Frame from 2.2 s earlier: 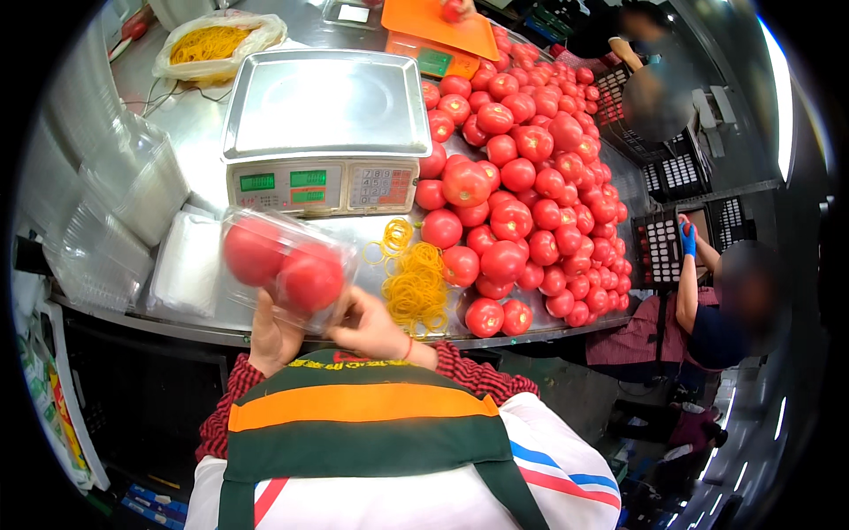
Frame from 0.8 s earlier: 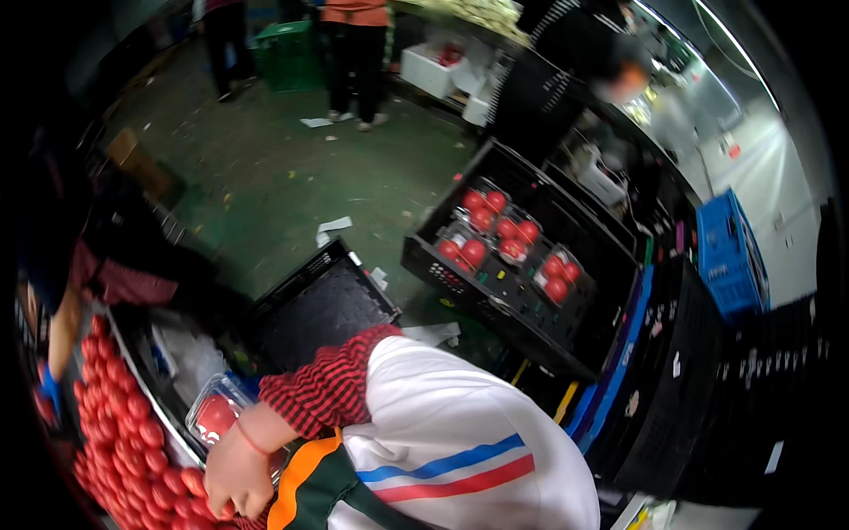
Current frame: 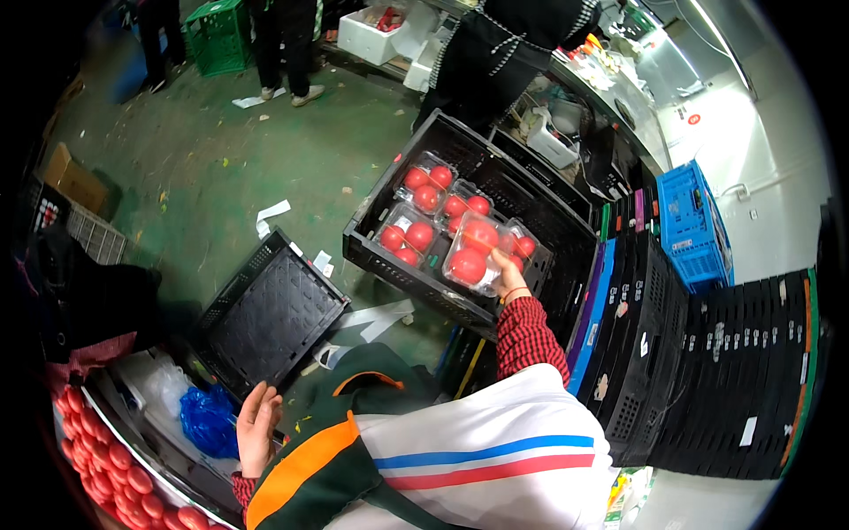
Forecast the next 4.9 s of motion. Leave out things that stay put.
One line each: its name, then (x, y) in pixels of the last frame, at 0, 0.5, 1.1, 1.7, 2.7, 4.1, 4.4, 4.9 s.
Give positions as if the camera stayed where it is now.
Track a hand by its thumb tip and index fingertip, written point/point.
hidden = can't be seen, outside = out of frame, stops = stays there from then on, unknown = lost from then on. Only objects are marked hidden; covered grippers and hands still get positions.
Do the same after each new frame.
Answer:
clear clamshell pack of two tomatoes: (474, 252) (427, 217) hidden hidden hidden hidden hidden hidden
red tomato: hidden hidden hidden hidden (194, 509) outside stops
left hand: (265, 402)/(262, 383) (275, 426)/(269, 411) outside outside outside outside outside outside
right hand: (490, 250)/(481, 246) (422, 198)/(421, 195) outside outside (185, 502)/(170, 494) outside outside outside

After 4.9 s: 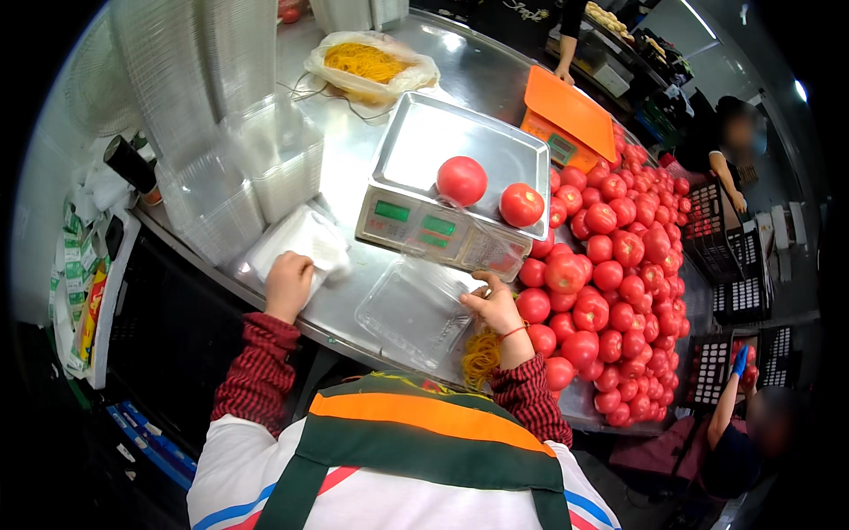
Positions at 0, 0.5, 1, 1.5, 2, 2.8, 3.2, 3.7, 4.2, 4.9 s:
large red tomato: (462, 182) (462, 182) (438, 213) (400, 321) (395, 320) (379, 280) (397, 329) (371, 396) outside outside
red tomato: (521, 204) (521, 204) (531, 250) (443, 335) (441, 335) (377, 344) (403, 388) (386, 420) outside outside
clear plastic clamshell box: (414, 311) (440, 316) (440, 316) (440, 316) (429, 330) (393, 316) (417, 374) (376, 440) outside outside
white absorbent pad: (308, 248) (436, 330) (436, 330) (436, 330) (427, 341) hidden hidden hidden hidden hidden
yellow rubber band: hidden hidden hidden hidden hidden hidden hidden (305, 356) outside outside
left hand: (310, 266)/(309, 258) (432, 293)/(451, 271) (447, 245)/(444, 187) (400, 314)/(390, 269) (379, 343)/(369, 305) (343, 303)/(385, 293) (369, 355)/(412, 336) (359, 396)/(381, 370) outside outside
right hand: (461, 299)/(472, 279) (503, 275)/(521, 254) (514, 270)/(542, 227) (455, 346)/(473, 319) (458, 374)/(455, 355) (486, 317)/(486, 317) (476, 325)/(475, 328) (333, 309)/(302, 304) (235, 502)/(230, 479) (239, 481)/(235, 478)

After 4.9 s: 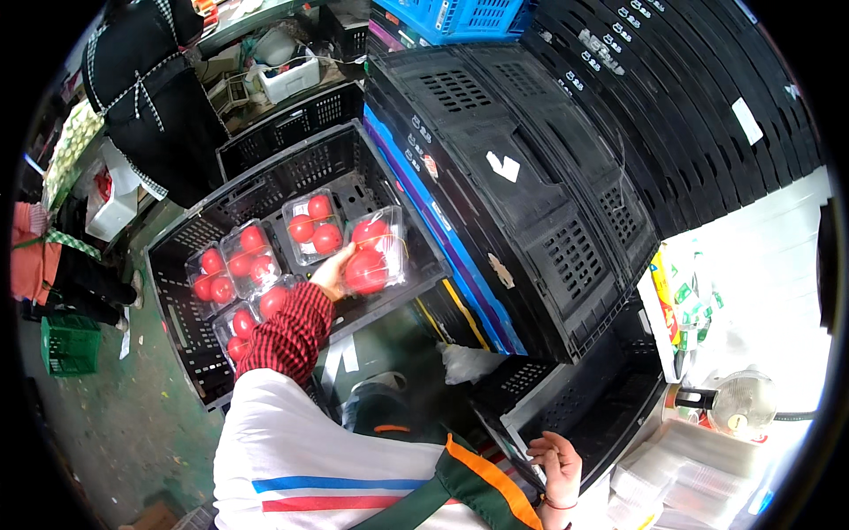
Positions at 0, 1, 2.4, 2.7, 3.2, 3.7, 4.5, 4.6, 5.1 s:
clear clamshell pack of two tomatoes: (276, 302) (276, 302) (282, 322) (283, 319) hidden hidden hidden hidden hidden
large red tomato: (371, 237) (334, 195) (335, 196) (330, 196) hidden hidden hidden hidden hidden
red tomato: (365, 270) (344, 219) (349, 228) (344, 224) hidden hidden hidden hidden hidden
clear plastic clamshell box: (373, 252) (341, 205) (345, 210) (340, 209) hidden hidden hidden hidden hidden
black perforated plastic crate: (285, 258) (285, 258) (312, 258) (302, 253) hidden hidden hidden hidden hidden
yellow rubber band: (377, 240) (341, 206) (344, 208) (341, 206) hidden hidden hidden hidden hidden
left hand: (349, 243)/(365, 246) (250, 301)/(236, 279) (170, 347)/(166, 340) (175, 341)/(169, 333) (387, 229)/(396, 206) (527, 521)/(534, 526) outside outside outside
right hand: (548, 450)/(544, 435) (428, 384)/(418, 379) (402, 331)/(389, 328) (412, 322)/(399, 319) (489, 434)/(490, 432) outside outside outside outside

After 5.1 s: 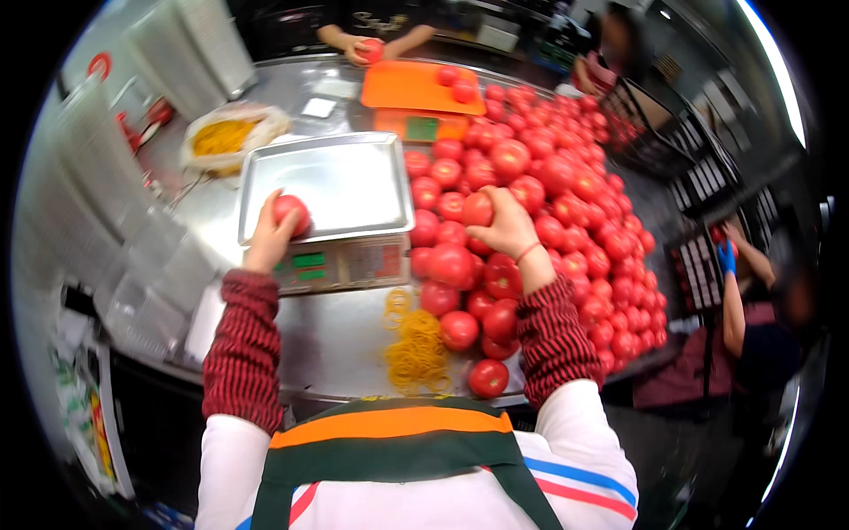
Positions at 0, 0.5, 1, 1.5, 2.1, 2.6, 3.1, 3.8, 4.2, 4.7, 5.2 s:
small red tomato: (291, 215) (290, 214) (290, 214) (290, 214) (290, 214) (290, 214) (290, 214) (290, 214) (286, 208) (318, 362) (308, 357)
red tomato: (479, 209) (369, 207) (369, 207) (369, 207) (369, 207) (470, 224) hidden hidden hidden hidden hidden
large red tomato: (451, 265) (451, 265) (451, 265) (444, 258) (339, 174) (359, 162) (359, 162) (359, 162) (368, 154) (366, 338) (351, 356)
clear plastic clamshell box: hidden hidden (141, 305) (221, 305) (287, 351) (326, 350) (326, 356) (313, 343) stops
white absorbent pad: hidden hidden hidden hidden hidden hidden (207, 322) (278, 329) stops
left hand: (293, 212)/(280, 190) (145, 310)/(134, 297) (137, 307)/(132, 310) (243, 342)/(243, 328) (277, 351)/(265, 326) (294, 349)/(288, 321) (239, 336)/(233, 327) (321, 318)/(323, 292) (290, 218)/(286, 194) (332, 381)/(320, 331) (301, 340)/(279, 304)
right hand: (464, 231)/(470, 192) (397, 261)/(397, 244) (376, 372)/(372, 363) (434, 271)/(450, 237) (333, 184)/(347, 146) (460, 233)/(476, 198) (390, 305)/(402, 270) (389, 204)/(407, 172) (359, 163)/(389, 140) (356, 358)/(362, 295) (367, 365)/(371, 328)

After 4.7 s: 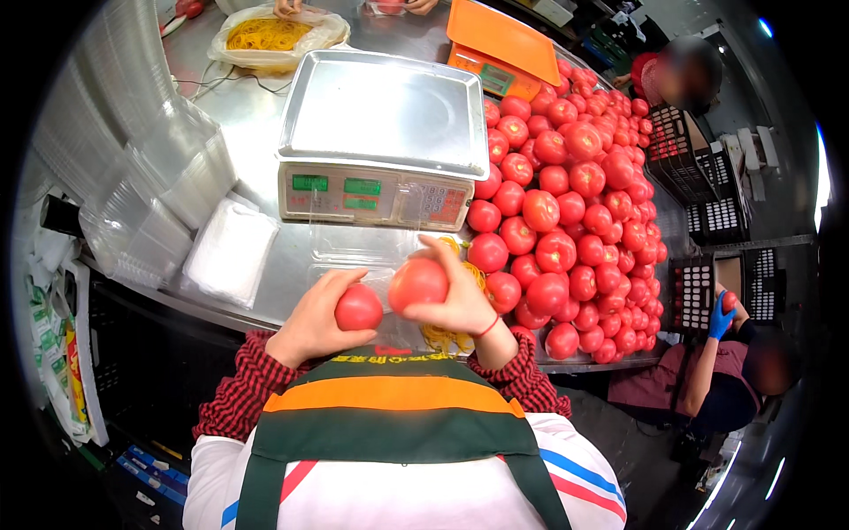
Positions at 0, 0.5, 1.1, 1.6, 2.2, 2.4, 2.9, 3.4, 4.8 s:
small red tomato: (357, 307) (339, 298) (335, 293) (274, 260) (346, 293) (349, 308) (257, 439) hidden hidden
large red tomato: (418, 288) (387, 302) (385, 301) (305, 320) (360, 358) (367, 367) (308, 457) hidden hidden
clear plastic clamshell box: (361, 278) (361, 278) (361, 301) (296, 294) (360, 334) (359, 355) (281, 477) outside hidden
white absorbent pad: (362, 275) (362, 275) (356, 322) hidden hidden hidden hidden hidden hidden
left hand: (368, 330)/(363, 272) (335, 277)/(314, 233) (324, 322)/(309, 291) (255, 294)/(293, 270) (311, 324)/(350, 300) (328, 342)/(364, 315) (276, 452)/(277, 416) outside (387, 258)/(394, 227)
right hand: (406, 309)/(419, 239) (402, 314)/(417, 275) (408, 337)/(411, 319) (421, 285)/(426, 282) (393, 302)/(391, 294) (377, 313)/(365, 292) (368, 524)/(320, 479) (257, 506)/(256, 490) (546, 334)/(572, 322)

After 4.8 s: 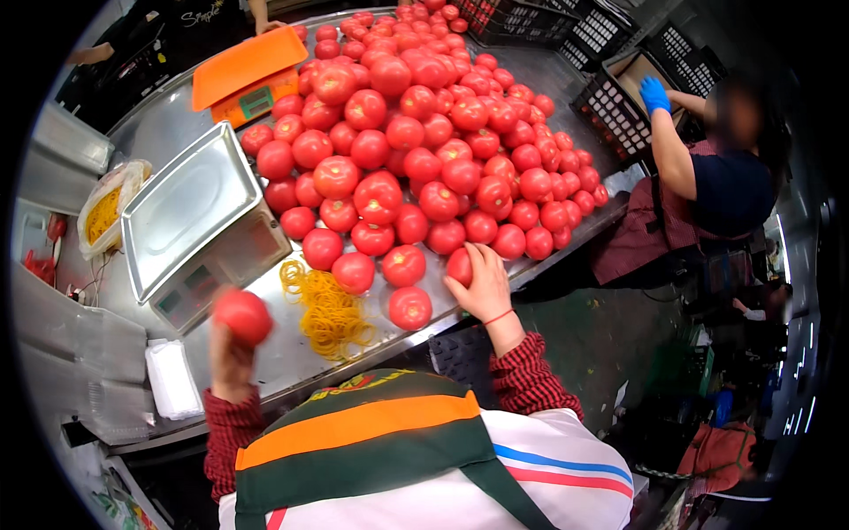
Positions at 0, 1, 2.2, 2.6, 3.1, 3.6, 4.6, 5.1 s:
red tomato: (243, 317) (155, 259) (155, 259) (155, 259) (154, 250) (199, 334) (246, 369) (208, 360)
red tomato: (463, 266) (221, 197) (221, 197) (221, 197) (212, 197) (243, 283) (280, 348) (251, 346)
clear plastic clamshell box: hidden (105, 404) (245, 348) (245, 340) (240, 355) (240, 355) (263, 354) (230, 353)
white absorbent pad: hidden hidden (172, 372) (244, 344) (239, 364) (239, 364) (268, 374) hidden
left hand: (219, 324)/(229, 292) (116, 410)/(117, 408) (195, 387)/(190, 384) (249, 364)/(246, 346) (165, 252)/(145, 232) (171, 337)/(195, 312) (202, 356)/(210, 336) (214, 391)/(215, 367)
right hand: (451, 274)/(468, 244) (238, 285)/(230, 272) (285, 291)/(283, 272) (276, 290)/(277, 268) (207, 217)/(211, 170) (253, 245)/(229, 254) (317, 338)/(317, 331) (279, 385)/(274, 364)

